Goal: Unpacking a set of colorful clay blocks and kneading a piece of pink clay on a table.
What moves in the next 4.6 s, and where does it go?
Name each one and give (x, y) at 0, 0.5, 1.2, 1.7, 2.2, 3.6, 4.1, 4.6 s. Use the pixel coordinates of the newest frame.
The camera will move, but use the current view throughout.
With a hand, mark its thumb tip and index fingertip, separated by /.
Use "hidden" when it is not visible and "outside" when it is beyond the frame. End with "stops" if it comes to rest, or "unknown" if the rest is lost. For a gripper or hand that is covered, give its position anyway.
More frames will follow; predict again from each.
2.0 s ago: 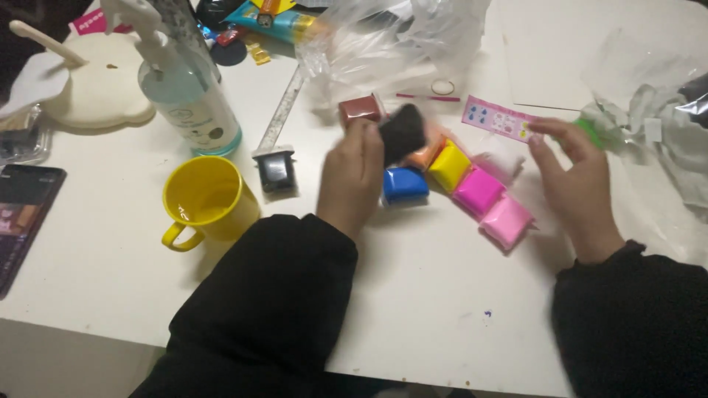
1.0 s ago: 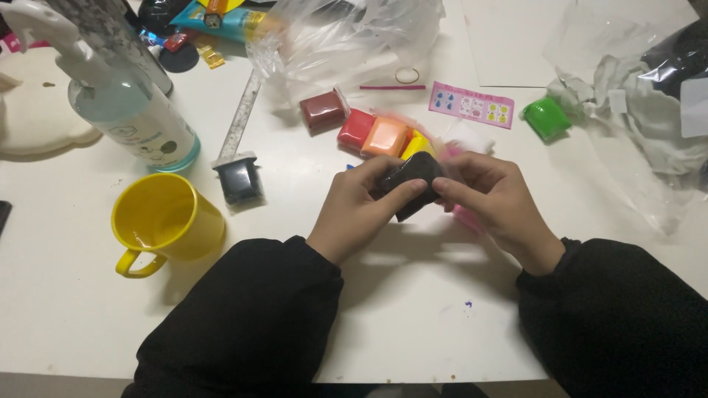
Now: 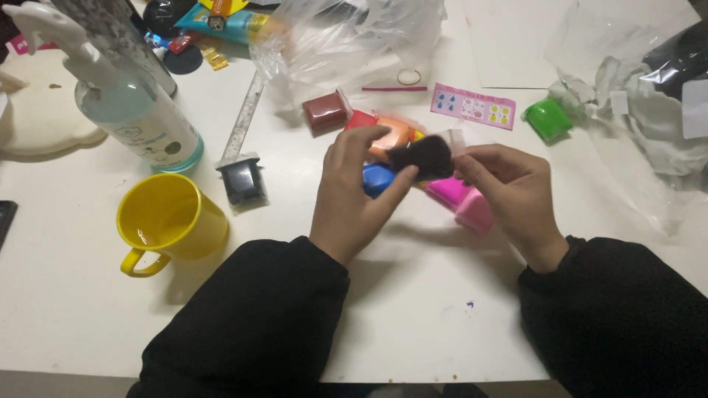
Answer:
black clay packet: (425, 157) (332, 140) (308, 155) stops
light pink clay packet: (476, 211) (476, 211) (476, 211) (476, 211) (477, 211) (410, 178) (415, 168) (414, 176)
blue clay packet: (377, 179) (377, 179) (382, 192) (371, 173) (366, 167) stops
peach clay packet: (391, 135) (391, 135) (384, 137) (365, 124) (372, 123) stops
left hand: (412, 169)/(387, 136) (318, 138)/(309, 131) (392, 204)/(402, 155) (373, 186)/(377, 140) (362, 180)/(364, 152) (420, 194)/(388, 151) (423, 197)/(413, 195) (414, 197)/(404, 199)
right hand: (453, 162)/(450, 155) (460, 175)/(463, 159) (484, 141)/(491, 112) (457, 171)/(459, 138) (490, 192)/(503, 203) (438, 180)/(437, 186) (421, 203)/(431, 199) (418, 212)/(422, 206)

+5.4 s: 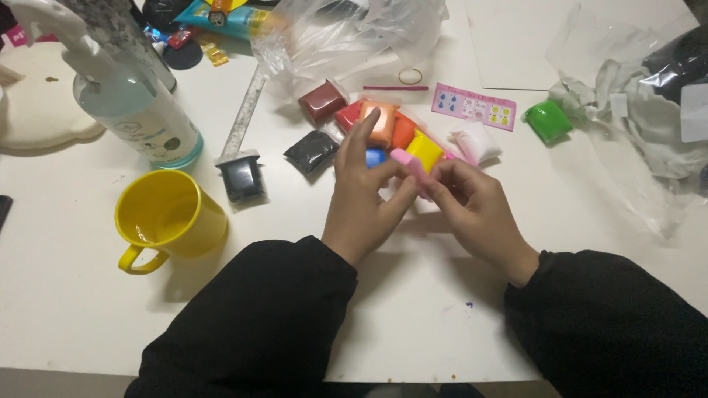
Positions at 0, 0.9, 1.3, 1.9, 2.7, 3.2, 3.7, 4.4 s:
light pink clay packet: (409, 167) (405, 168) (398, 165) (406, 181) (423, 178) (409, 182) (317, 124) (369, 144)
yellow clay packet: (425, 150) (425, 150) (425, 150) (425, 150) (425, 150) (425, 150) (441, 179) (433, 192)
orange clay packet: (403, 130) (403, 130) (403, 130) (403, 130) (403, 130) (403, 130) (406, 169) (427, 169)
magenta clay packet: (449, 161) (449, 161) (449, 161) (449, 161) (449, 161) (449, 161) (473, 220) (467, 215)
left hand: (417, 180)/(407, 182) (423, 177)/(419, 183) (425, 183)/(418, 188) (419, 206)/(409, 207) (415, 195)/(404, 209) (429, 200)/(413, 134) (349, 128)/(315, 95) (402, 166)/(366, 114)
right hand: (424, 184)/(424, 188) (429, 178)/(429, 179) (431, 182)/(436, 181) (420, 203)/(425, 211) (445, 176)/(451, 199) (453, 159)/(437, 172) (425, 203)/(418, 165) (420, 133)/(426, 132)

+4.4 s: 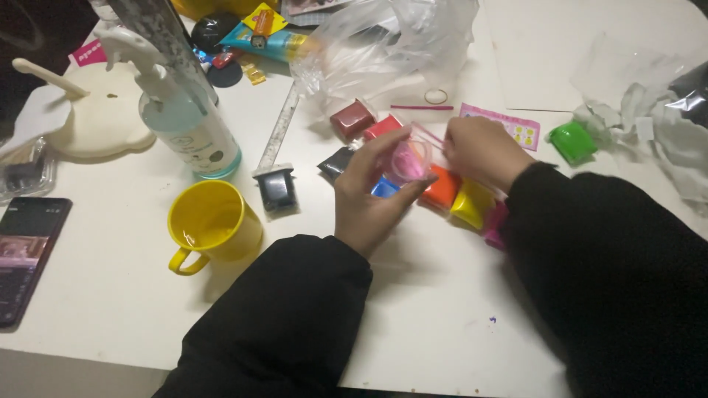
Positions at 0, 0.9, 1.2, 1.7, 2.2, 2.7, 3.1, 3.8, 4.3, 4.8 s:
light pink clay packet: (408, 161) (444, 192) (443, 191) (441, 191) (443, 188) (444, 180) (451, 181) (443, 175) stops
magenta sculpting tool: (431, 136) (528, 189) (518, 198) (500, 213) (496, 205) (477, 184) (475, 187) (476, 184) stops
left hand: (435, 181)/(404, 133) (457, 216)/(453, 167) (459, 215)/(453, 166) (459, 212)/(450, 166) (461, 204)/(449, 158) (449, 197)/(438, 147) (447, 192)/(449, 152) (443, 196)/(427, 149) (445, 191)/(440, 148) (447, 188)/(440, 153)
right hand: (447, 150)/(452, 149) (500, 193)/(505, 185) (490, 194)/(489, 189) (477, 199)/(478, 197) (475, 204)/(476, 195) (481, 189)/(474, 192) (475, 187)/(471, 191) (475, 186)/(462, 187) (474, 186)/(457, 182) (473, 186)/(458, 182)

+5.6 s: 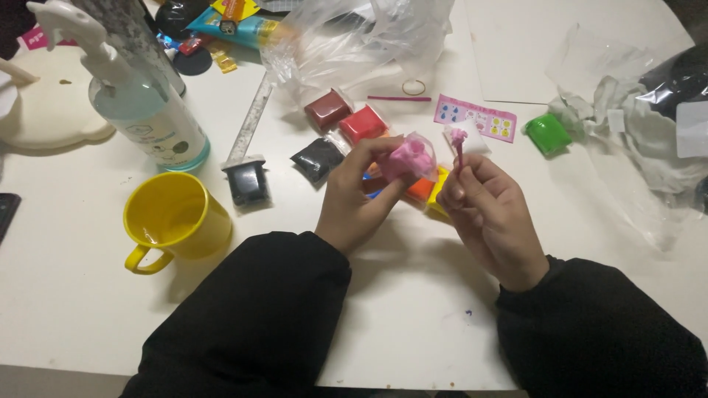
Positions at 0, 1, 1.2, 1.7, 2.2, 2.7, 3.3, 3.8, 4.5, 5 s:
light pink clay packet: (409, 160) (406, 239) stops
magenta sculpting tool: (460, 158) (470, 146) (470, 146) (458, 152) (437, 156) (441, 155) (441, 152) (439, 153) (440, 151) (442, 160)
small piece of pink clay: (456, 136) (464, 125) (462, 126) (447, 132) (421, 143) (426, 143) (423, 141) (428, 145) stops
left hand: (411, 177)/(399, 147) (451, 204)/(456, 184) (443, 192)/(451, 169) (419, 136)/(415, 115) (432, 165)/(421, 132) (432, 156)/(430, 137) (422, 148)/(429, 141) (429, 154)/(436, 145) (427, 149)/(434, 141) (430, 148)/(439, 139)
right hand: (464, 170)/(452, 165) (476, 163)/(471, 154) (477, 162)/(471, 154) (465, 164)/(464, 158) (451, 171)/(450, 157) (454, 169)/(452, 154) (460, 169)/(455, 154) (451, 172)/(449, 159) (454, 168)/(449, 160) (455, 167)/(446, 164)

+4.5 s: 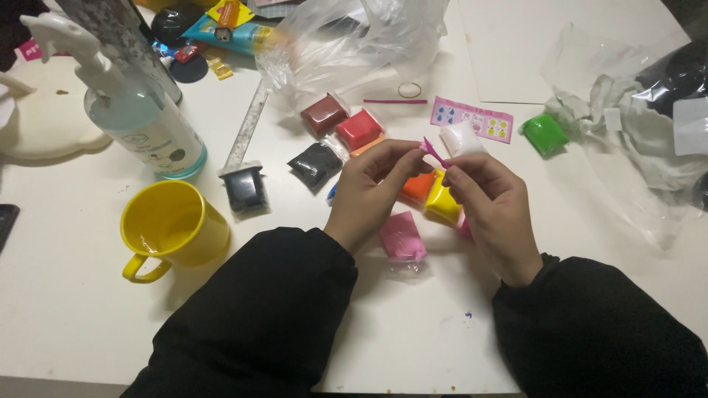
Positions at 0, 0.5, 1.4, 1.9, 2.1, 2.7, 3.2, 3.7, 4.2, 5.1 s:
light pink clay packet: (403, 240) (403, 240) (403, 240) (403, 240) (403, 240) (403, 240) (403, 240) (406, 244) (410, 186) (418, 182)
magenta sculpting tool: (435, 154) (437, 162) (430, 163) (442, 152) (474, 132) (460, 144) (457, 147) (457, 141) (477, 147) (443, 181)
small piece of pink clay: (424, 146) (426, 149) (408, 147) (398, 137) (407, 141) hidden hidden (415, 181) hidden hidden
left hand: (422, 153)/(429, 144) (425, 152)/(434, 142) (409, 150)/(415, 140) (397, 140)/(399, 121) (409, 147)/(404, 126) (431, 170)/(417, 173) (418, 187)/(422, 163) (396, 245)/(425, 214) (413, 216)/(415, 154) (412, 199)/(423, 157)
right hand: (450, 171)/(444, 163) (451, 170)/(441, 166) (449, 171)/(439, 168) (462, 166)/(455, 156) (483, 155)/(481, 133) (481, 153)/(474, 147) (475, 156)/(468, 149) (476, 155)/(469, 148) (490, 158)/(483, 152) (448, 181)/(438, 176)

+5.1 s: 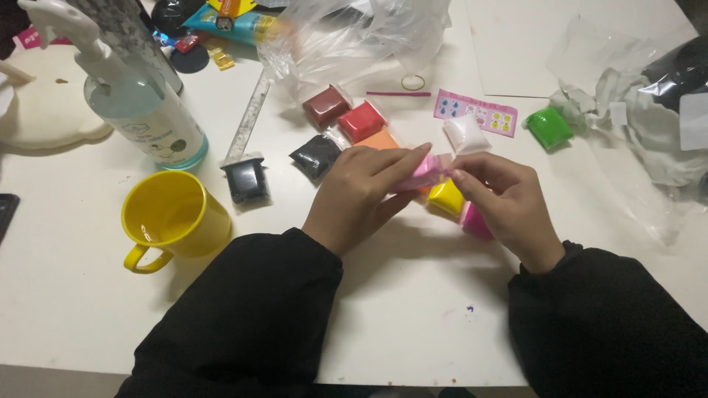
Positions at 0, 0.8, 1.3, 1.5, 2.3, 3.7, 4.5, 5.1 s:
light pink clay packet: (423, 174) (430, 181) (419, 174) (415, 170) (406, 180) (402, 178) (401, 183) (400, 186)
magenta sculpting tool: (448, 172) (452, 187) (442, 179) (448, 172) (486, 183) (463, 165) stops
left hand: (416, 191)/(429, 149) (418, 174)/(438, 159) (414, 165)/(428, 158) (406, 160)/(413, 157) (394, 155)/(410, 168) (425, 189)/(414, 168) (428, 192)/(424, 157) (427, 198)/(430, 160)
right hand: (453, 173)/(443, 168) (460, 186)/(441, 182) (453, 183)/(446, 175) (466, 176)/(462, 169) (456, 172)/(459, 160) (434, 186)/(437, 165) (426, 199)/(430, 168) (429, 197)/(422, 178)

